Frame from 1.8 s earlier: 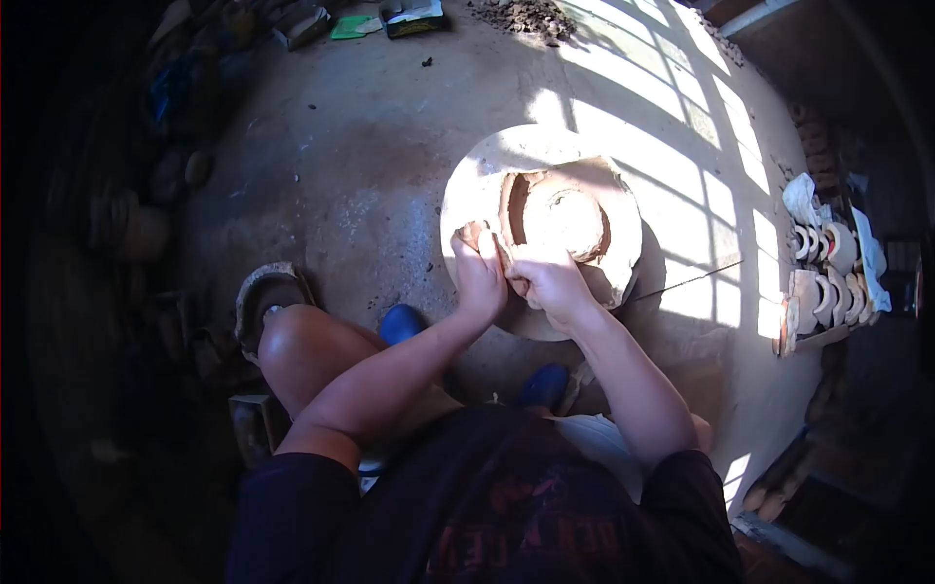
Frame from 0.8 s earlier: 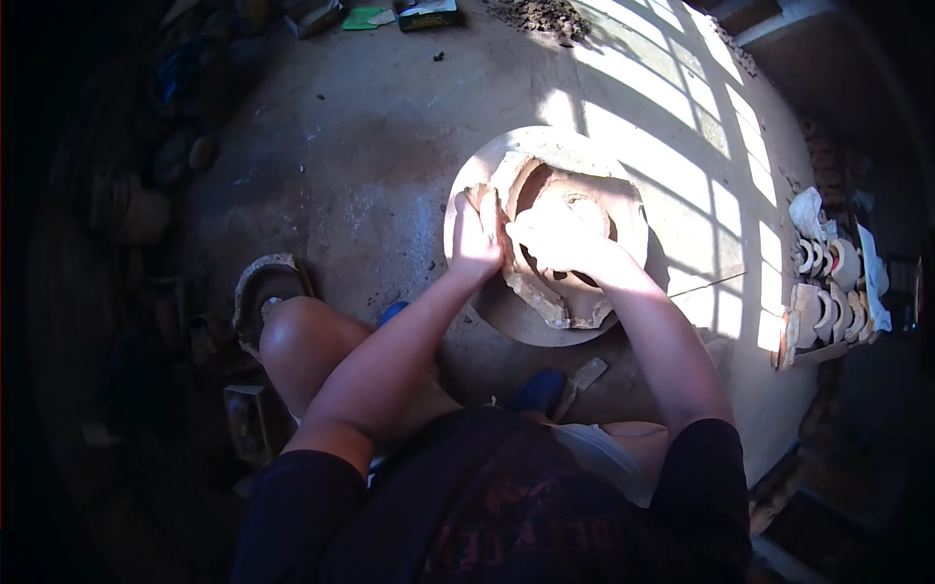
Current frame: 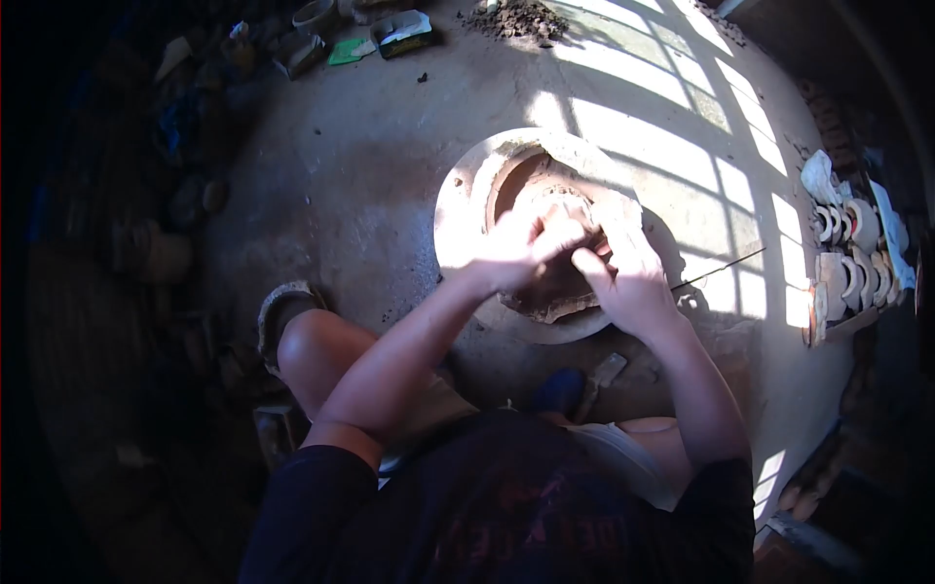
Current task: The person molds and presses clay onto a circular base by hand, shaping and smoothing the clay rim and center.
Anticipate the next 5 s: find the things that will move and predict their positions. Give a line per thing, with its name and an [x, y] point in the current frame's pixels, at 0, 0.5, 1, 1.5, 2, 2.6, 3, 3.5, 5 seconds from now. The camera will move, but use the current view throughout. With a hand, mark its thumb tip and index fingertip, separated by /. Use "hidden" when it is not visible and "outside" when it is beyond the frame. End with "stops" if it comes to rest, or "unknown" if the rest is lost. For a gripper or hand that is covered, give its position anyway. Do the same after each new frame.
round pottery turntable: [539, 235] [532, 239] [532, 239] [526, 238] [529, 239] [539, 239] [539, 240] [543, 240] [521, 244]
lump of soft brown clay: [577, 234] [571, 283] [447, 186] [454, 194] [456, 200] [460, 232] [469, 259] [476, 286] [518, 284]
left hand: [574, 231]/[565, 236] [574, 273]/[570, 299] [427, 167]/[439, 179] [472, 192]/[457, 194] [471, 196]/[457, 199] [479, 223]/[471, 223] [485, 257]/[474, 251] [493, 281]/[487, 276] [501, 272]/[509, 280]
right hand: [584, 263]/[593, 243] [569, 297]/[575, 294] [519, 233]/[523, 222] [501, 236]/[507, 240] [510, 261]/[515, 262] [545, 283]/[545, 283] [569, 293]/[573, 290] [613, 317]/[615, 320] [516, 307]/[528, 273]

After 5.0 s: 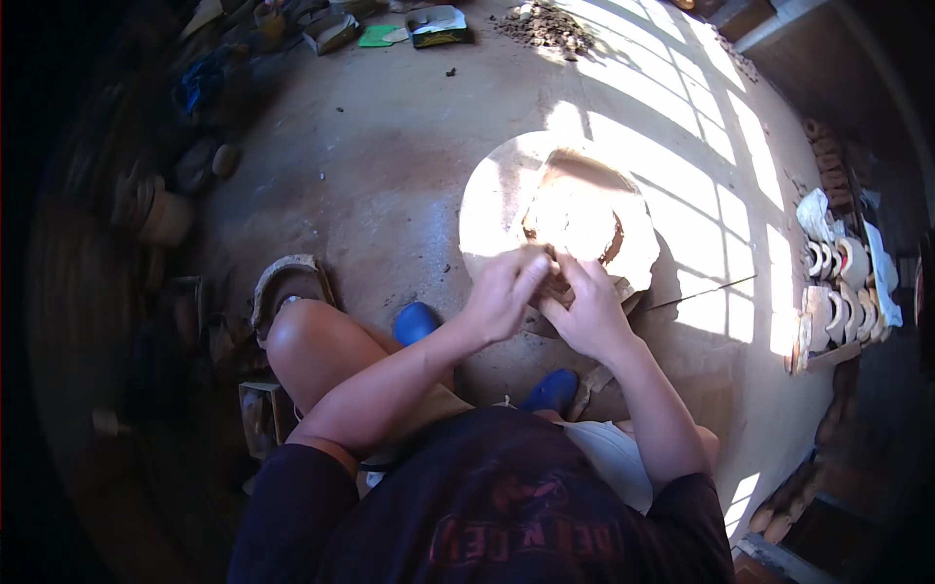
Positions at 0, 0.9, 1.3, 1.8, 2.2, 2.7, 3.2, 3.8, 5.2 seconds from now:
clay-lined plaster mold: [583, 223] [583, 223] [586, 227] [583, 225] [580, 227] [581, 240] [587, 245] [587, 245] [583, 236]
round pottery turntable: [555, 232] [555, 232] [555, 232] [554, 232] [558, 232] [577, 263] [598, 313] [580, 291] [565, 251]
lump of soft brown clay: [551, 272] [555, 293] [497, 251] [494, 231] [487, 207] [454, 174] [394, 298] [400, 197] [487, 206]
left hand: [539, 257]/[540, 268] [562, 290]/[553, 280] [518, 252]/[495, 248] [512, 233]/[495, 224] [503, 206]/[490, 202] [441, 153]/[439, 152] [323, 284]/[390, 271] [365, 161]/[402, 173] [513, 209]/[506, 196]
right hand: [547, 293]/[560, 262] [564, 306]/[566, 301] [557, 253]/[558, 237] [536, 259]/[534, 252] [574, 299]/[559, 273] [650, 306]/[649, 309] [681, 299]/[680, 293] [671, 307]/[667, 297] [543, 254]/[550, 249]

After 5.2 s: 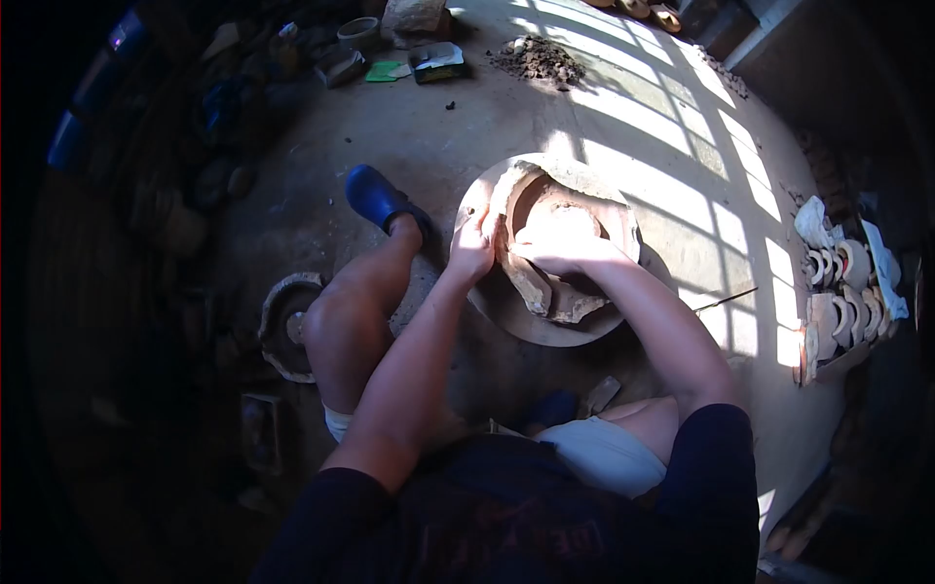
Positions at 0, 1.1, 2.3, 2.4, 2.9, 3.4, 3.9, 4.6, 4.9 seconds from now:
lump of soft brown clay: [475, 216] [484, 212] [577, 318] [576, 321] [464, 229] [476, 228] [477, 231] [479, 246] [481, 251]
left hand: [498, 217]/[493, 208] [500, 208]/[491, 195] [595, 317]/[580, 341] [595, 318]/[584, 328] [478, 215]/[459, 216] [494, 220]/[474, 217] [496, 224]/[478, 217] [496, 243]/[472, 235] [503, 244]/[474, 239]
right hand: [523, 252]/[532, 251] [554, 309]/[552, 308] [581, 342]/[587, 322] [582, 333]/[587, 317] [574, 268]/[584, 269] [570, 293]/[552, 282] [605, 301]/[599, 289] [577, 276]/[573, 275] [594, 298]/[585, 285]

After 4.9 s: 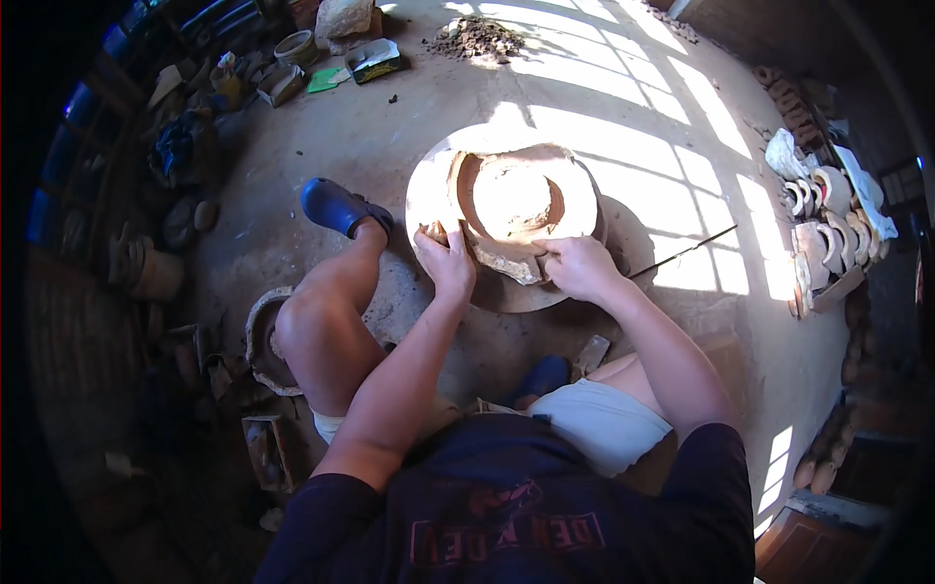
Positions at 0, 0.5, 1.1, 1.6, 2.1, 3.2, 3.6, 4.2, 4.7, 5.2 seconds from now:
lump of soft brown clay: [434, 232] [434, 233] [436, 235] [437, 237] [435, 235] [433, 233] [470, 259] [540, 313] [580, 298] [636, 360]
left hand: [453, 221]/[426, 223] [455, 224]/[426, 223] [454, 226]/[428, 225] [455, 228]/[427, 226] [453, 227]/[427, 226] [455, 222]/[427, 221] [472, 253]/[477, 254] [539, 286]/[541, 334] [541, 240]/[593, 251] [613, 359]/[626, 269]
right hand: [554, 257]/[545, 247] [561, 280]/[543, 250] [561, 309]/[549, 258] [559, 279]/[549, 244] [560, 255]/[557, 257] [578, 310]/[559, 281] [535, 301]/[546, 261] [538, 324]/[548, 308] [587, 336]/[612, 227] [670, 368]/[671, 270]

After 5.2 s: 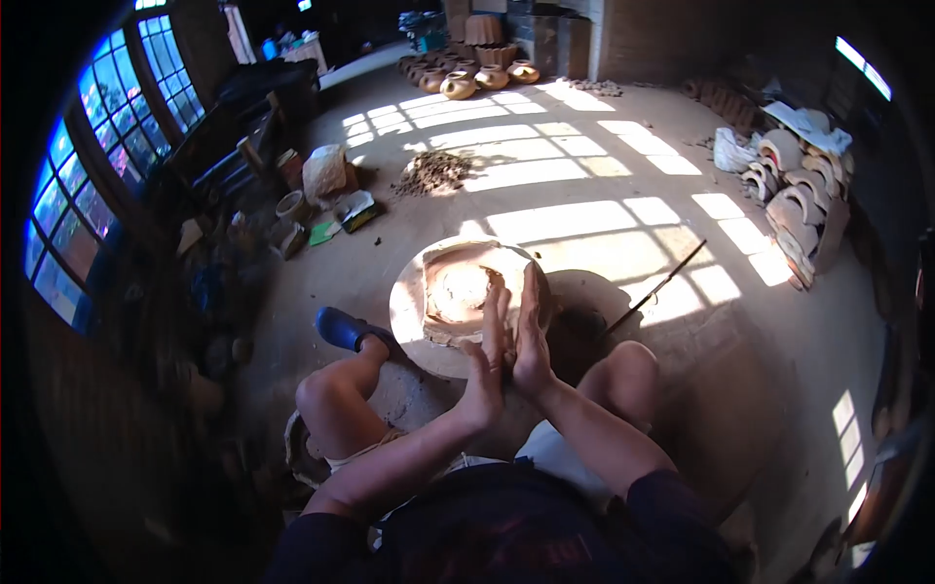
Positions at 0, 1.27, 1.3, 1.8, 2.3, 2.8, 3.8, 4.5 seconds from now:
lump of soft brown clay: [510, 345] [494, 321] [494, 316] [483, 279] [475, 254] [475, 258] [484, 264] [484, 266]
left hand: [467, 337]/[494, 292] [479, 298]/[464, 271] [481, 298]/[467, 271] [409, 276]/[404, 272] [410, 263]/[407, 257] [408, 274]/[404, 281] [408, 292]/[406, 287] [409, 298]/[413, 306]
right hand: [517, 332]/[521, 277] [513, 284]/[485, 277] [517, 277]/[486, 276] [480, 258]/[482, 256] [470, 256]/[476, 258] [473, 263]/[475, 263] stops

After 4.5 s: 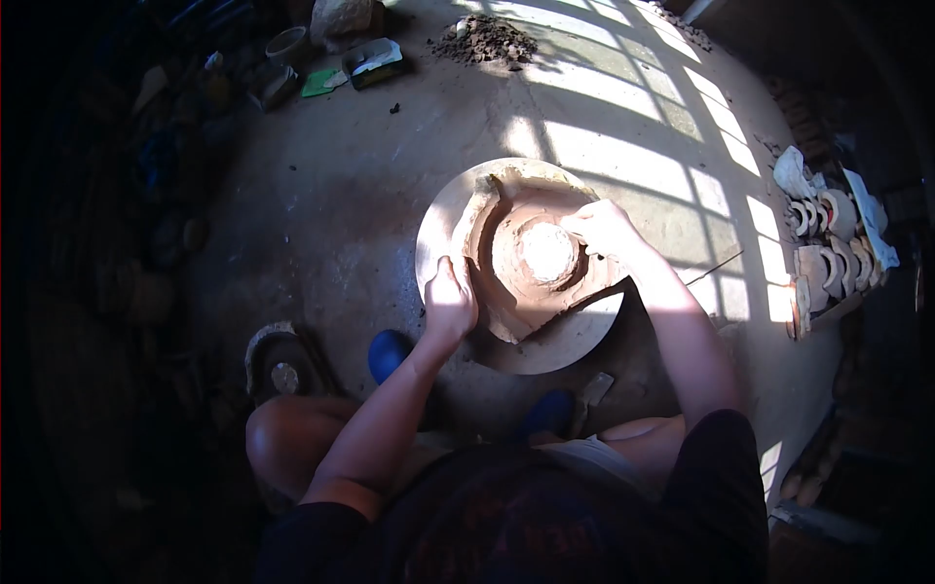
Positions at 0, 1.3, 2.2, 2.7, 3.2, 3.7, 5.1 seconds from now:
left hand: [462, 257]/[459, 260] [560, 348]/[548, 366] [464, 231]/[441, 232] [457, 239]/[445, 257] [463, 266]/[445, 293] [469, 228]/[456, 213] [465, 225]/[451, 216]

